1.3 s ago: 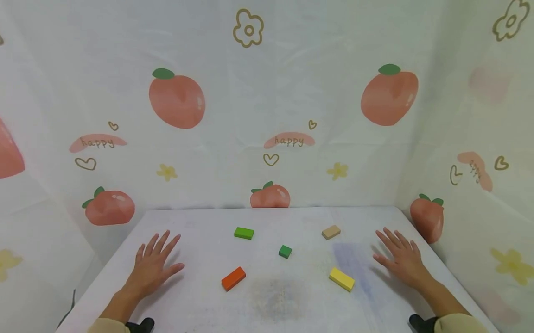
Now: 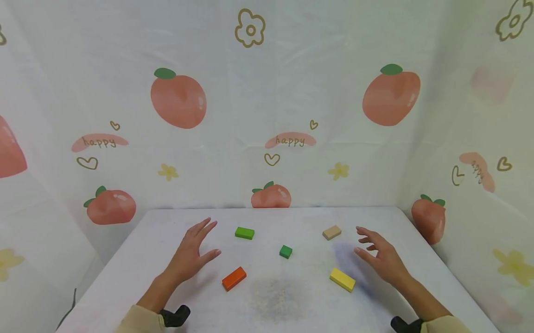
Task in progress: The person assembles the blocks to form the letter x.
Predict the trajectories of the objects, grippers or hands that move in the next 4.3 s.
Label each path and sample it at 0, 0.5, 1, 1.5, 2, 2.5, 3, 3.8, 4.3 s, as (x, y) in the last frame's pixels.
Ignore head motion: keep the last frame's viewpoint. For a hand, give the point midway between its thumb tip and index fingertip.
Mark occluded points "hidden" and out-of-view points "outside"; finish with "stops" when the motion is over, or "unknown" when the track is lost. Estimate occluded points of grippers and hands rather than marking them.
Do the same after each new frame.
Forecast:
yellow rectangular block: (342, 279) (342, 279) (342, 279) (342, 279) (342, 279) (342, 279) (342, 279) (339, 276) (334, 270)
left hand: (214, 239) (230, 237) (246, 240) (258, 244) (268, 246) (280, 245) (283, 250) stops
right hand: (355, 241) (350, 242) (345, 247) (339, 256) (334, 268) (336, 275) (336, 280) (336, 279) (332, 273)

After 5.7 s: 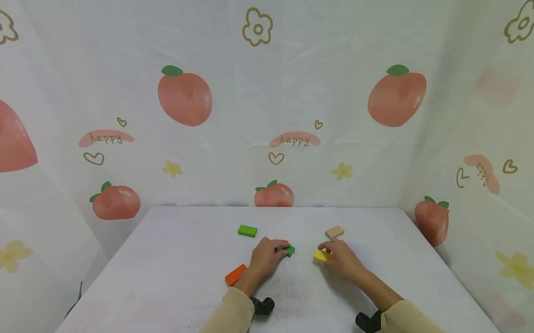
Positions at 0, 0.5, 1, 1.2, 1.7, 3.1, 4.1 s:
yellow rectangular block: (323, 257) (315, 256) (306, 257) (303, 257) stops
left hand: (286, 251) (286, 251) (286, 250) (286, 250) (286, 250) (284, 245) (272, 243)
right hand: (320, 260) (311, 259) (302, 260) (299, 260) (295, 259) (293, 248) (291, 251)

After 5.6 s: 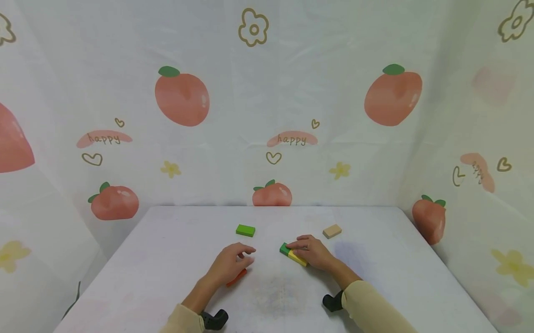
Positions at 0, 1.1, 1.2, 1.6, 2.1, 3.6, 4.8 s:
orange-red rectangular block: (237, 277) (237, 277) (237, 277) (237, 272) (237, 273) (244, 266) (254, 257)
left hand: (251, 258) (244, 270) (243, 271) (241, 274) (241, 276) (248, 265) (258, 256)

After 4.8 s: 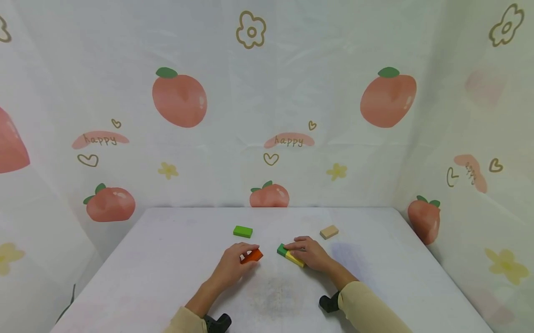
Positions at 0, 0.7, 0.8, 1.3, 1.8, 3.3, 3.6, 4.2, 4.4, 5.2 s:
orange-red rectangular block: (252, 257) (260, 254) (262, 254) (271, 256) (274, 257) (277, 257) (277, 257) (278, 257) (278, 256) (275, 261)
left hand: (255, 257) (264, 254) (265, 255) (273, 257) (276, 259) (280, 256) (281, 257) (282, 256) (282, 254) (264, 242)

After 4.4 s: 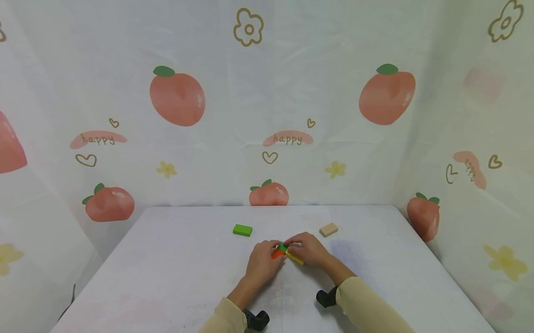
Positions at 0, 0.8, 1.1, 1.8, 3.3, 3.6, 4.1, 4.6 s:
left hand: (281, 252) (264, 241) (256, 237) (247, 236) stops
right hand: (284, 248) (279, 259) stops

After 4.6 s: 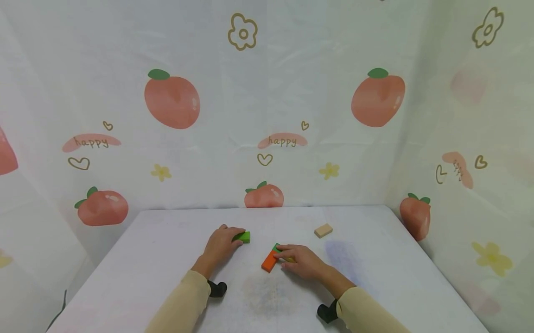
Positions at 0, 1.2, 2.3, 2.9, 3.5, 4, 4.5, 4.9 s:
light green rectangular block: (242, 237) (248, 237) (260, 243) (262, 246) (264, 245) stops
left hand: (240, 238) (247, 240) (260, 246) (262, 249) (263, 249) (264, 248) stops

